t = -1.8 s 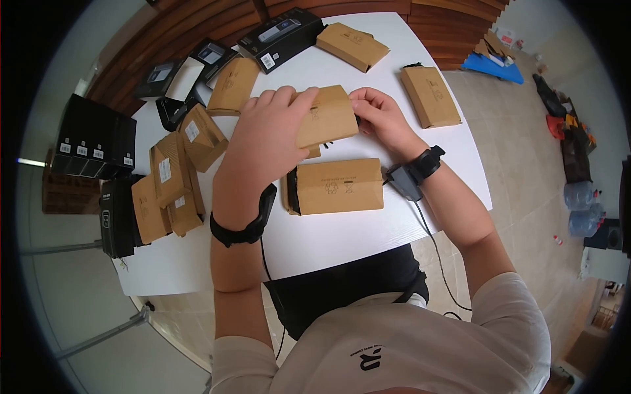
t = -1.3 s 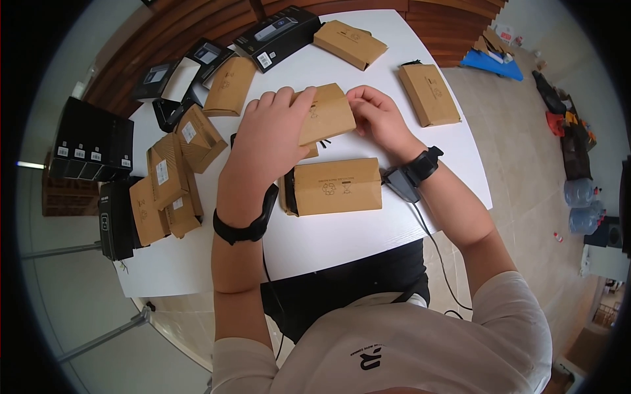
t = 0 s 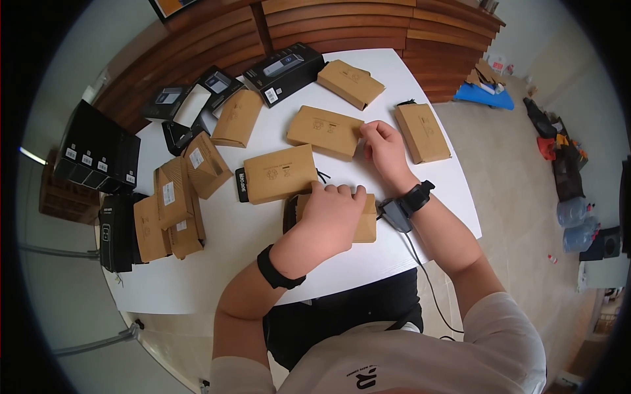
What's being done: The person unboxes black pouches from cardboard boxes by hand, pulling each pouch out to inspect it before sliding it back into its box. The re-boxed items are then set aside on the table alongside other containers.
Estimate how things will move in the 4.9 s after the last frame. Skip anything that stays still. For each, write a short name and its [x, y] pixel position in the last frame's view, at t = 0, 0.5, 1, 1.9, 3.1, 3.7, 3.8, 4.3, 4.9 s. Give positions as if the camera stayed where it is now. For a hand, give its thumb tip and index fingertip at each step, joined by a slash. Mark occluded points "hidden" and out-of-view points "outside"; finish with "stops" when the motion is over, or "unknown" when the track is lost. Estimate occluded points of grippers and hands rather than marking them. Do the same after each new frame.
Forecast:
brown cardboard box: [337, 219] [305, 177] [298, 174] hidden [265, 157] [255, 151] [258, 152] [292, 158] [308, 166]
black pouch with buckle: [290, 214] [244, 181] [244, 178] [331, 150] [333, 139] [318, 135] [320, 139] [337, 154] [347, 162]
left hand: [339, 239]/[353, 190] [308, 197]/[323, 146] [302, 192]/[317, 142] unknown
right hand: [363, 126]/[360, 135] [359, 137]/[360, 152] [337, 178]/[328, 170] [353, 138]/[340, 130] [370, 126]/[354, 123] [354, 138]/[345, 123] [354, 138]/[345, 124] [350, 145]/[339, 135] [344, 152]/[343, 153]

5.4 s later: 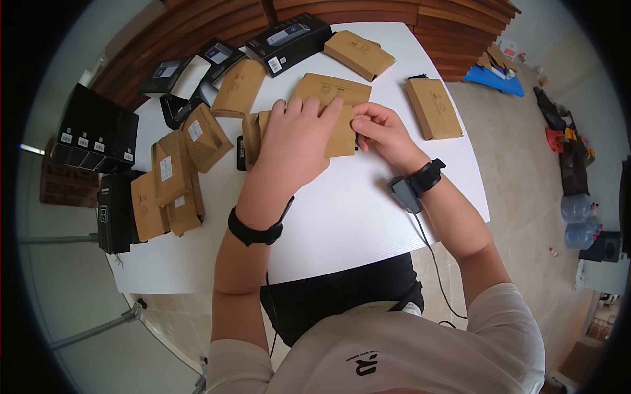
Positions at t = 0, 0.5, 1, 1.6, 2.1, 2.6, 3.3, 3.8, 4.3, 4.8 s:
brown cardboard box: [312, 133] [317, 135] [339, 125] [351, 81] [352, 80] [319, 146] [321, 164] stops
brown cardboard box: [249, 136] [249, 136] [268, 139] [289, 142] [279, 140] [270, 139] [298, 137] [290, 133] [284, 133] [282, 132]
black pouch with cord: [241, 153] [241, 153] hidden hidden hidden hidden [335, 143] [334, 123] [342, 117] [346, 109]
left hand: [315, 147]/[337, 102] [320, 155]/[338, 103] [316, 159]/[321, 88] [281, 172]/[275, 119] [272, 171]/[274, 123] [260, 165]/[263, 113] [290, 165]/[298, 110] [283, 162]/[285, 106] [285, 163]/[282, 109] [280, 164]/[271, 113]
right hand: [354, 120]/[350, 120] [358, 120]/[351, 115] [361, 108]/[363, 103] [394, 87]/[394, 92] [395, 86]/[395, 92] [345, 128]/[355, 133] [342, 150]/[346, 151] [366, 101]/[364, 100] [374, 100]/[359, 94] [387, 96]/[370, 91]

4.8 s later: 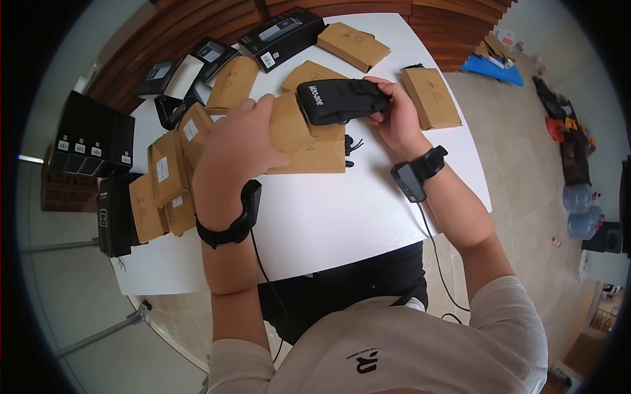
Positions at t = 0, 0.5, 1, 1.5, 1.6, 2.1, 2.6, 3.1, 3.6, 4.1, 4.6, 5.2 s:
brown cardboard box: [312, 74] [312, 74] [312, 74] [312, 74] [325, 85] [344, 90] [365, 70] [323, 85] [300, 106] [299, 119] [299, 113] [283, 110]
brown cardboard box: [276, 126] [291, 122] [311, 122] [306, 127] [298, 122] [276, 105] [278, 107] [276, 107] stops
black pouch with cord: [340, 100] [342, 108] [346, 120] [341, 120] [331, 114] [302, 90] [306, 93] hidden hidden hidden hidden hidden
left hand: [275, 159]/[264, 108] [285, 147]/[280, 99] [305, 146]/[304, 94] [302, 159]/[301, 102] [295, 150]/[297, 94] [285, 131]/[270, 84] [290, 122]/[273, 90] [301, 122]/[289, 56] [294, 139]/[294, 82] [290, 148]/[295, 92] [288, 145]/[292, 87] [271, 145]/[269, 84]
right hand: [382, 86]/[365, 82] [365, 92]/[352, 88] [349, 112]/[340, 106] [359, 94]/[355, 92] [359, 95]/[352, 88] [367, 92]/[366, 85] [389, 81]/[394, 80] [370, 96]/[382, 94] [360, 102]/[353, 93] [345, 116]/[339, 106] [344, 113]/[341, 108] [375, 82]/[357, 86]

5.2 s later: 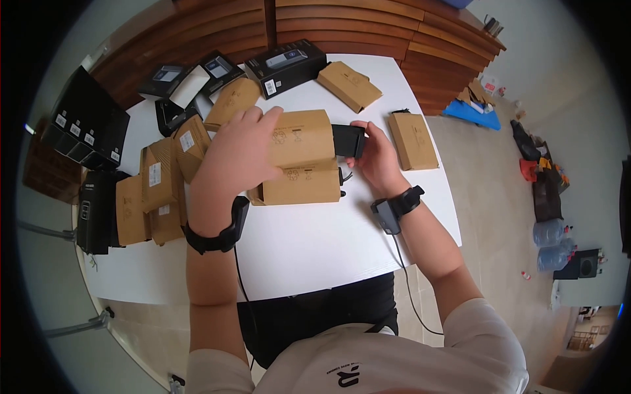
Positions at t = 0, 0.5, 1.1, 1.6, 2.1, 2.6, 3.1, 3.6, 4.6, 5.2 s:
brown cardboard box: [291, 139] [273, 129] [315, 150] [305, 144] [320, 146] [349, 119] [337, 128] [343, 122] stops
brown cardboard box: [299, 184] [299, 184] [299, 184] [299, 184] [299, 184] [314, 178] [320, 181] [319, 164] [310, 154] [282, 148]
black pouch with buckle: hidden hidden hidden hidden hidden hidden hidden [344, 160] [342, 147] [341, 126]
black pouch: [348, 141] [362, 120] [360, 142] [346, 134] [358, 142] hidden hidden hidden hidden hidden
left hand: [269, 169]/[276, 112] [253, 165]/[247, 105] [292, 179]/[299, 123] [284, 173]/[286, 115] [298, 174]/[304, 118] [298, 195]/[295, 144] [297, 203]/[307, 161] [291, 184]/[302, 135] [282, 174]/[294, 123] [266, 174]/[261, 125]
right hand: [367, 124]/[350, 125] [378, 119]/[366, 125] [359, 128]/[355, 126] [350, 140]/[345, 125] [362, 131]/[345, 133] [377, 122]/[372, 128] [363, 126]/[369, 148] [343, 148]/[338, 154] [347, 144]/[344, 145] [377, 127]/[375, 127]

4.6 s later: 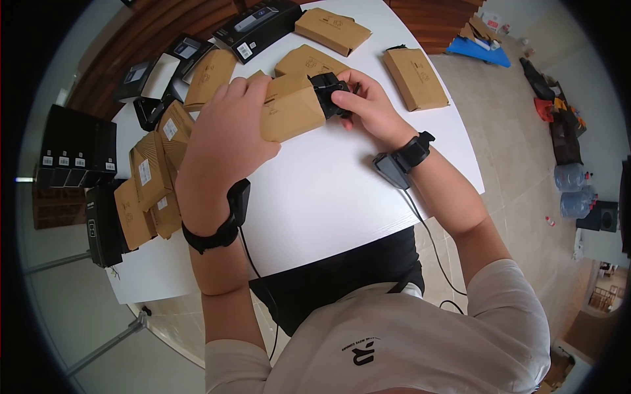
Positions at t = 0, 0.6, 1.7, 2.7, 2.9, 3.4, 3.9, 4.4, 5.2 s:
brown cardboard box: [311, 63] [311, 63] [311, 63] [315, 72] [315, 74] [311, 80] [296, 99] [306, 104] [308, 109]
brown cardboard box: [283, 110] [252, 111] [298, 117] [310, 151] [300, 159] stops
black pouch with buckle: [328, 95] [325, 73] [332, 106] hidden hidden hidden hidden hidden hidden
left hand: [263, 138]/[264, 81] [246, 143]/[231, 92] [284, 147]/[278, 101] [298, 161]/[297, 114] [298, 156]/[291, 110] [288, 122]/[281, 54] [268, 136]/[273, 76] [272, 132]/[285, 78] [275, 138]/[287, 80]
right hand: [332, 91]/[331, 93] [367, 66]/[364, 66] [329, 104]/[322, 104] [341, 83]/[341, 79] [343, 82]/[345, 73] [353, 81]/[353, 72] [340, 83]/[335, 82] [332, 93]/[321, 90] [332, 99]/[321, 91]

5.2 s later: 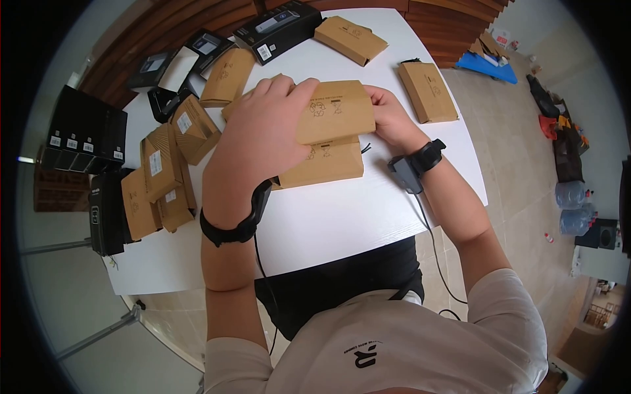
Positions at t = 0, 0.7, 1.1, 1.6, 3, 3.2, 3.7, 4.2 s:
brown cardboard box: [330, 112] [324, 118] [316, 115] [309, 105] [316, 105] [321, 107] [329, 92] [344, 75]
brown cardboard box: [228, 111] [228, 111] [228, 111] [228, 111] [228, 111] [228, 111] [228, 111] [272, 101]
left hand: [294, 138]/[310, 83] [288, 150]/[298, 91] [283, 150]/[289, 90] [278, 138]/[284, 78] [285, 138]/[293, 78] [293, 140]/[301, 81] [297, 128]/[281, 77] [270, 127]/[257, 85]
right hand: [350, 105]/[339, 97] [342, 128]/[330, 98] [350, 120]/[345, 99] [363, 95]/[344, 83] [361, 85]/[355, 83] [357, 89]/[346, 94] [369, 79]/[362, 82] [380, 72]/[372, 77]

